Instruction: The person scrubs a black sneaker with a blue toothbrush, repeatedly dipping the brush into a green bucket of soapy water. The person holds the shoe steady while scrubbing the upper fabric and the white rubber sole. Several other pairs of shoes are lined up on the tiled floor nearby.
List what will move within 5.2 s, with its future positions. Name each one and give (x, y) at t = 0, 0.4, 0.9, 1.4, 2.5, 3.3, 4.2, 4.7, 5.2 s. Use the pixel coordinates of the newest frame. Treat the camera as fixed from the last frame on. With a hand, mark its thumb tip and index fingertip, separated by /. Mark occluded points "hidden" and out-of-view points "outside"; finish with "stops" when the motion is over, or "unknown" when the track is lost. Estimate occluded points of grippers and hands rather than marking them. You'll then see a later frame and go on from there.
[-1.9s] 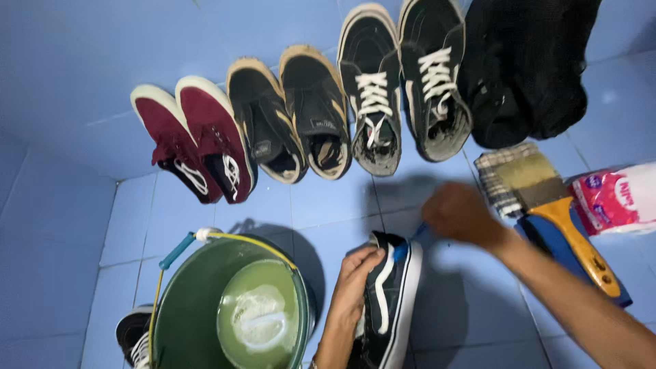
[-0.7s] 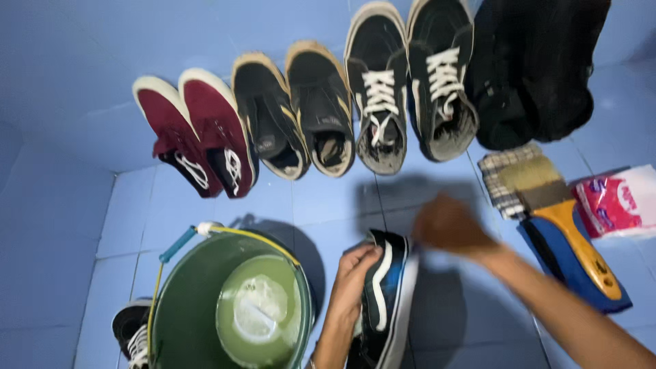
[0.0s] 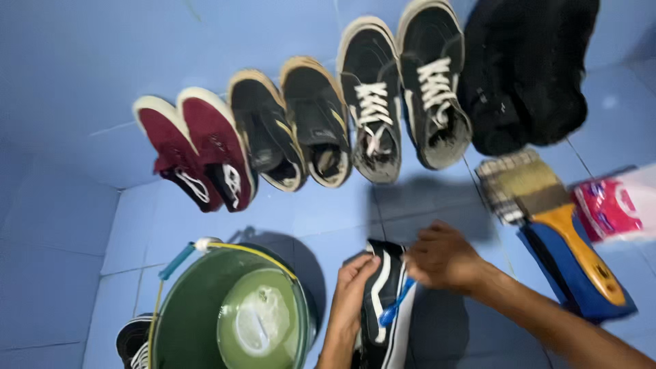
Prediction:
black sneaker with white stripe and no laces: (385, 305) (381, 312) (378, 312) (376, 311) (376, 309) (406, 329) (405, 314) (401, 300) (404, 309)
blue toothbrush: (403, 294) (407, 279) (409, 329) (409, 322) (402, 289) (471, 240) (442, 228) (422, 224) (423, 234)
left hand: (379, 263)/(382, 272) (369, 264)/(374, 268) (365, 263)/(371, 262) (362, 264)/(366, 268) (361, 268)/(363, 268) (420, 293)/(416, 268) (401, 319)/(372, 285) (409, 331)/(364, 281) (415, 337)/(372, 295)
right hand: (411, 260)/(414, 267) (428, 274)/(425, 273) (439, 338)/(443, 350) (434, 329)/(445, 344) (423, 298)/(433, 307) (484, 266)/(483, 291) (430, 268)/(437, 274) (421, 261)/(403, 251) (420, 274)/(393, 264)

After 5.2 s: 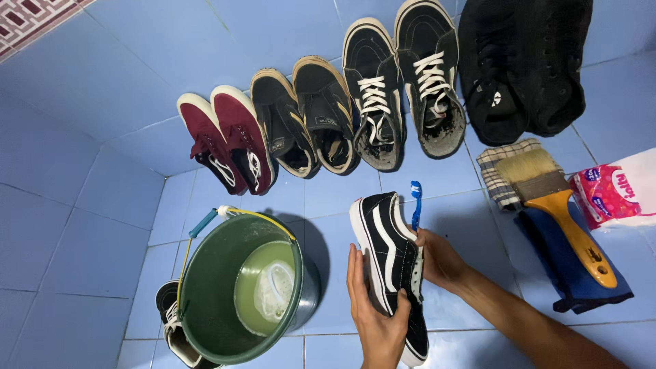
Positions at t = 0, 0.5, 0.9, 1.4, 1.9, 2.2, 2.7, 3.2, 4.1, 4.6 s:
black sneaker with white stripe and no laces: (392, 275) (386, 272) (386, 272) (372, 274) (365, 273) (362, 275) (361, 281) (382, 277) (369, 244) (374, 243)
blue toothbrush: (416, 212) (408, 209) (419, 211) (417, 221) (427, 234) (435, 247) (445, 264) (436, 228) (407, 188) (408, 180)
left hand: (397, 296)/(359, 256) (400, 279)/(354, 237) (386, 264)/(356, 234) (338, 263)/(358, 249) (342, 265)/(339, 242) (341, 268)/(337, 243) (336, 286)/(330, 256) (371, 281)/(350, 242) (376, 255)/(319, 211) (370, 231)/(341, 198)
right hand: (411, 248)/(388, 239) (396, 250)/(402, 258) (416, 247)/(419, 251) (399, 260)/(426, 268) (396, 270)/(427, 279) (398, 278)/(432, 289) (402, 294)/(439, 308) (405, 265)/(406, 254) (393, 218)/(380, 217) (394, 201)/(397, 221)

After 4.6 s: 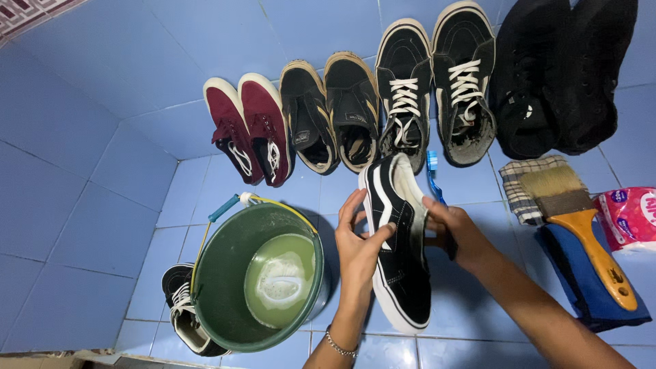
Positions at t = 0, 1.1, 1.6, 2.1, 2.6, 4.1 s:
black sneaker with white stripe and no laces: (398, 244) (397, 253) (399, 257) stops
blue toothbrush: (434, 184) (436, 214) (425, 219) (426, 221) (439, 217) hidden
left hand: (394, 232)/(365, 196) (388, 237)/(368, 212) (396, 250)/(372, 220) (400, 252)/(370, 220) (391, 268)/(361, 235) outside/(250, 340)
right hand: (418, 204)/(417, 224) (400, 248)/(441, 263) (401, 249)/(428, 262) (402, 250)/(431, 267) (420, 239)/(444, 255) (279, 246)/(269, 259)

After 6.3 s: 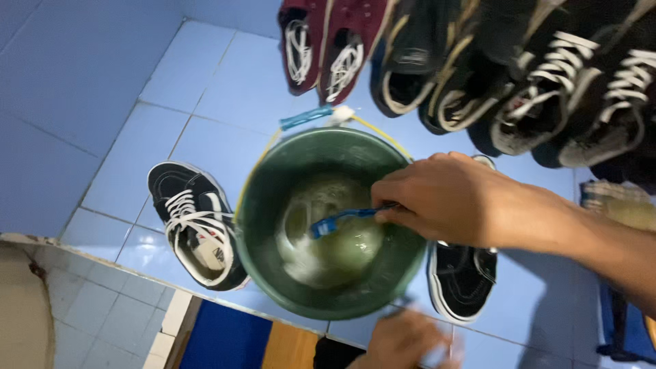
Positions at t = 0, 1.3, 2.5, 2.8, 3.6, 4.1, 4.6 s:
black sneaker with white stripe and no laces: (463, 261) (488, 256) (479, 258) (483, 255) stops
blue toothbrush: (354, 214) (500, 261) (511, 235) (502, 239) (486, 261) (488, 273) (491, 250)
left hand: (475, 341)/(473, 323) (489, 212)/(479, 226) (483, 216)/(480, 228) (490, 217)/(483, 228) (493, 216)/(481, 230) (490, 215)/(482, 230) (487, 214)/(475, 229)
right hand: (384, 224)/(394, 222) (545, 284)/(525, 263) (542, 260)/(531, 241) (542, 261)/(528, 249) (516, 272)/(508, 274) (517, 285)/(515, 292) (507, 273)/(498, 266)

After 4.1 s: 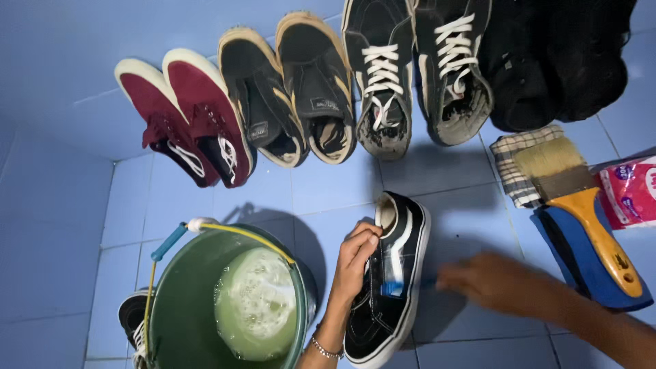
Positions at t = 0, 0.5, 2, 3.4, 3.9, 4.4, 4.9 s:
blue toothbrush: (418, 284) (422, 254) (409, 254) (421, 286) (420, 281) (427, 256) (417, 243)
right hand: (445, 286)/(451, 291) (442, 273)/(436, 267) (438, 274)/(438, 273) (449, 286)/(445, 289) (444, 281)/(460, 294) (451, 268)/(455, 277) (445, 263)/(447, 270)

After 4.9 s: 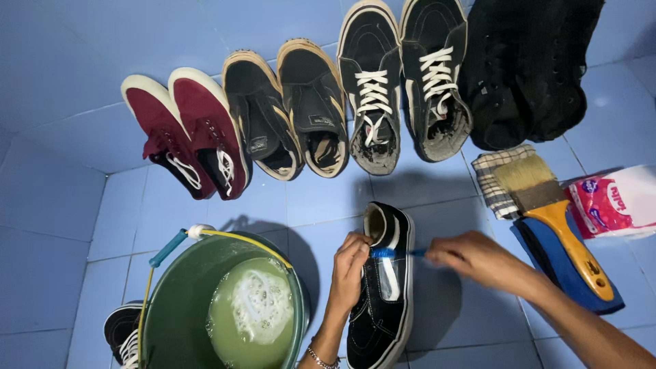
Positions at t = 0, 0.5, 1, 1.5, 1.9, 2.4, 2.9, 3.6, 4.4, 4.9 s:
black sneaker with white stripe and no laces: (383, 287) (385, 286) (387, 286) (390, 287) (393, 285) (397, 283) (390, 282) stops
blue toothbrush: (407, 253) (417, 243) (415, 244) (417, 246) (403, 265) (408, 268) (406, 256) (418, 270) (410, 275) (412, 281)
left hand: (366, 250)/(370, 265) (366, 252)/(375, 264) (366, 252)/(374, 264) (372, 254)/(379, 264) (375, 256)/(376, 273) (376, 256)/(380, 268) (363, 248)/(373, 256) stops
right hand: (433, 273)/(436, 280) (441, 277)/(431, 270) (438, 273)/(431, 265) (435, 270)/(435, 271) (429, 286)/(427, 281) (434, 289)/(433, 284) (427, 280)/(432, 279) (444, 269)/(443, 276) (445, 275)/(437, 276) (448, 279)/(440, 281)

